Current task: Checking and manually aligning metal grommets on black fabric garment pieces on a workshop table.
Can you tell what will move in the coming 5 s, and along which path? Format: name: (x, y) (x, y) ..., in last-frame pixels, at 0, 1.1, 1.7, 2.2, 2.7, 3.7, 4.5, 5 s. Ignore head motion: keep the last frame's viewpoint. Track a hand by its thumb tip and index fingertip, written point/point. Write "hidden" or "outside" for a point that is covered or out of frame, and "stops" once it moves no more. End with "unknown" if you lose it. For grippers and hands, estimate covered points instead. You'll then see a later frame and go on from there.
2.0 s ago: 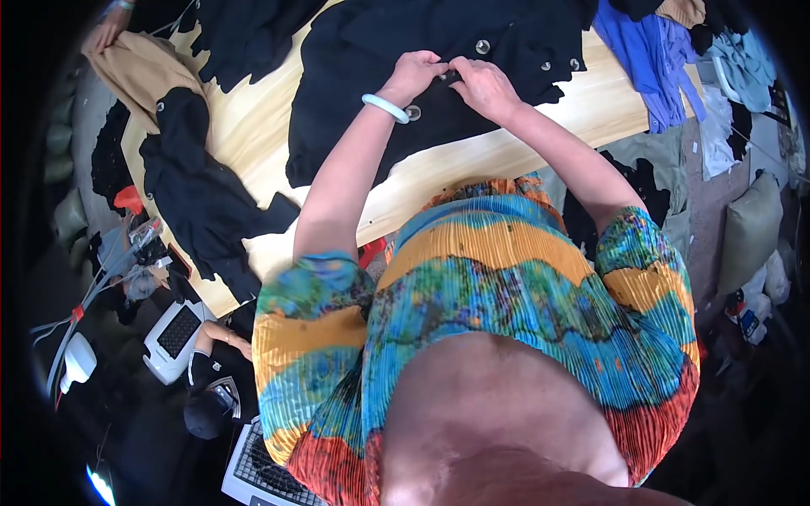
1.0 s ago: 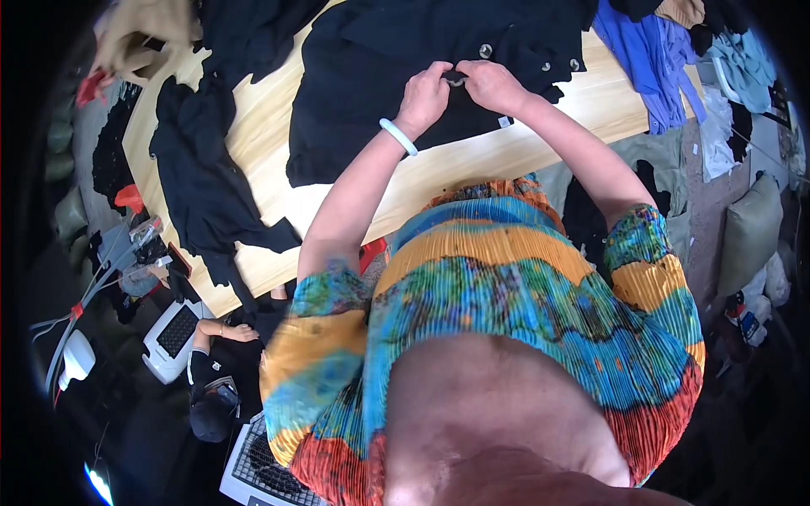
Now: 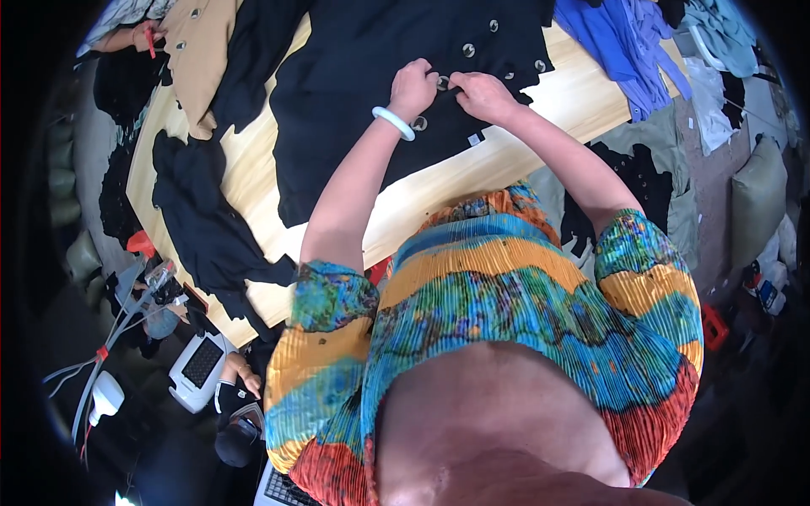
left hand: (437, 74)/(427, 68) (450, 90)/(443, 73) (440, 88)/(435, 84) (436, 100)/(433, 96) (436, 105)/(436, 96) (465, 71)/(445, 65) (450, 73)/(441, 69) (457, 65)/(446, 63)
right hand: (463, 90)/(454, 86) (458, 84)/(453, 72) (456, 88)/(451, 83) (452, 97)/(441, 90) (463, 98)/(450, 95) (485, 84)/(484, 79) (476, 75)/(468, 72) (476, 76)/(471, 66)

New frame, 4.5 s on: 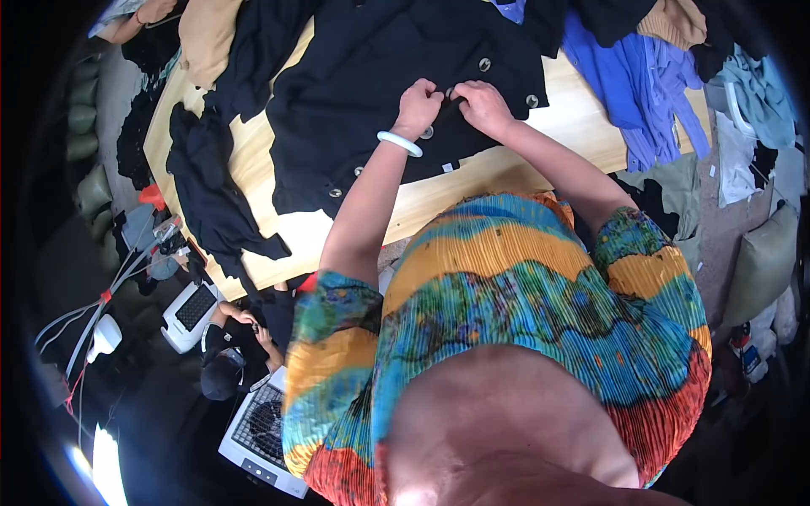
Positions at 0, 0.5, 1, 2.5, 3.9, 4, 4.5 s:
left hand: (440, 95)/(433, 88) (448, 88)/(441, 82) (453, 103)/(443, 89) (475, 87)/(463, 73) (495, 68)/(495, 70) (495, 66)/(490, 68) (498, 88)/(489, 78)
right hand: (464, 101)/(457, 97) (462, 103)/(459, 94) (465, 101)/(458, 87) (504, 122)/(507, 115) (514, 91)/(507, 81) (511, 91)/(503, 80) (512, 86)/(508, 67)

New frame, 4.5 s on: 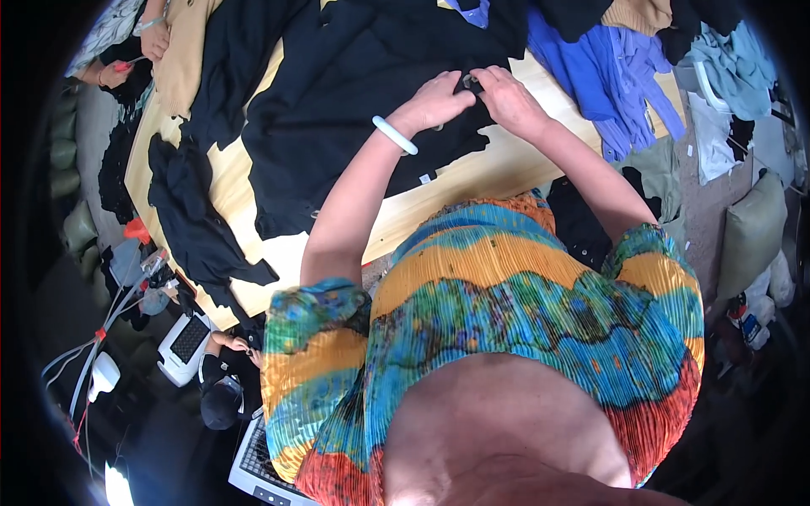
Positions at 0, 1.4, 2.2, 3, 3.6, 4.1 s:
black cardigan with large round buttons: (377, 91) (361, 122) (344, 137) (400, 199) (663, 367) hidden
left hand: (468, 95)/(459, 86) (290, 210)/(284, 222) (283, 196)/(291, 191) (298, 255)/(302, 244) (511, 224)/(513, 201) (456, 190)/(450, 176)
right hand: (481, 91)/(477, 73) (562, 124)/(561, 124) (343, 203)/(312, 186) (369, 283)/(371, 261) (677, 480)/(715, 442) unknown

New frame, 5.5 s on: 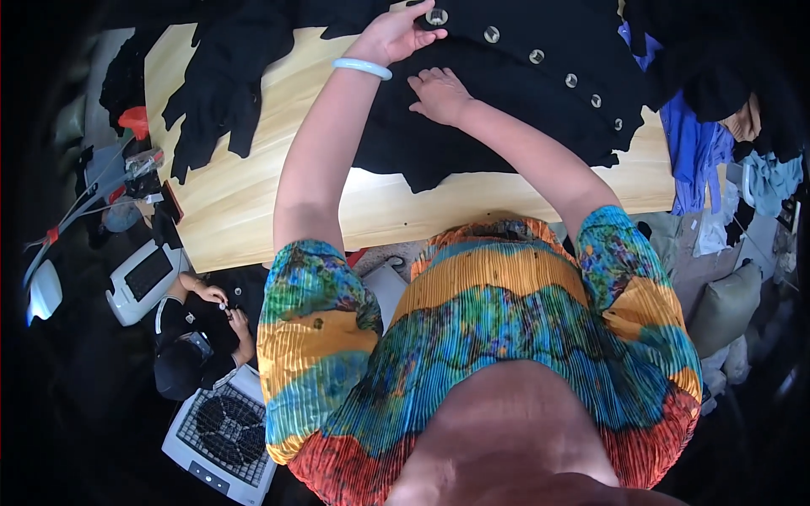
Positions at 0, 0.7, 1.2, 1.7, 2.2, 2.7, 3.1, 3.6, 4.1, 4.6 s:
black cardigan with large round buttons: (500, 82) (481, 129) (540, 166) (508, 153) (526, 144) (561, 168) (687, 259) (672, 188) (631, 124) (633, 134)
left hand: (431, 5)/(436, 10) (470, 108)/(468, 116) (494, 108)/(479, 125) (490, 130)/(481, 125) (484, 124)/(474, 121) (482, 124)/(478, 117) (453, 62)/(460, 61) (388, 73)/(400, 64) (370, 95)/(376, 92) (363, 90)/(372, 83)
right hand: (415, 100)/(415, 80) (502, 158)/(493, 149) (503, 121)/(508, 108) (497, 120)/(494, 119) (500, 123)/(497, 114) (497, 119)/(488, 110) (500, 130)/(492, 124) (617, 219)/(617, 205) (601, 142)/(601, 134) (608, 119)/(606, 117)

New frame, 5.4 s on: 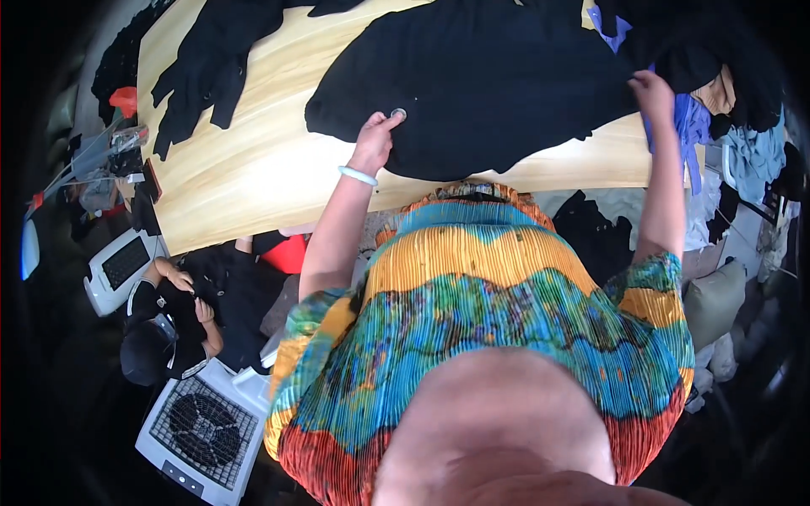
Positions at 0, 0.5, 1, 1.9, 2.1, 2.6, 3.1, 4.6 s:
left hand: (398, 113)/(384, 118) (405, 107)/(386, 102) (453, 114)/(449, 94) (450, 109)/(454, 95) (453, 110)/(454, 98) (461, 94)/(460, 95) (463, 115)/(462, 101) (505, 94)/(494, 84)
right hand: (628, 74)/(631, 66) (472, 119)/(470, 112) (475, 120)/(476, 120) (477, 125)/(474, 124) (477, 124)/(473, 122) (472, 115)/(474, 105) (474, 115)/(475, 108) (517, 116)/(515, 110)

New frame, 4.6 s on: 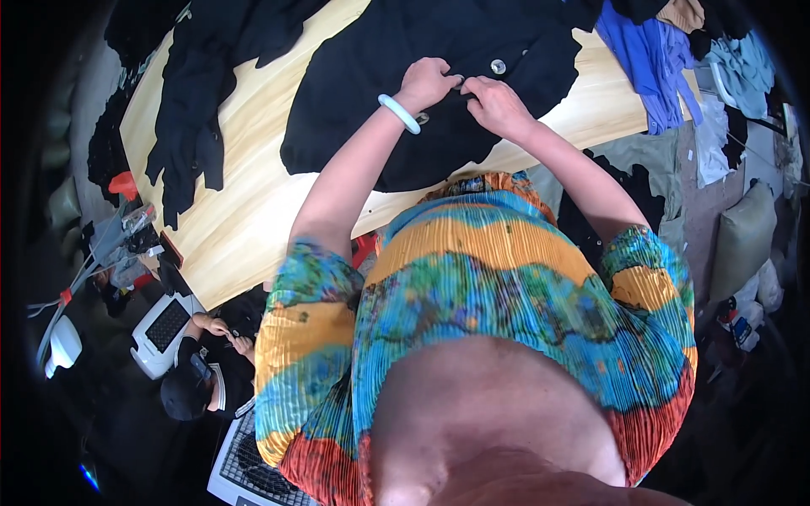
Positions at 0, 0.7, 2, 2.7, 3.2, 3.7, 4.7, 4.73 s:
black cardigan with large round buttons: (430, 73) (431, 71) (432, 73) (438, 74) (448, 64) stops
left hand: (458, 79)/(447, 72) (462, 90)/(462, 67) (446, 91)/(451, 77) (456, 100)/(450, 85) (482, 78)/(472, 71) (487, 78)/(477, 63) (495, 85)/(491, 67) (494, 84)/(491, 67)
right hand: (473, 98)/(470, 92) (472, 88)/(474, 82) (474, 88)/(467, 84) (506, 102)/(506, 91) (509, 95)/(504, 91) (503, 86)/(499, 80) (505, 82)/(508, 79) (506, 82)/(507, 79)

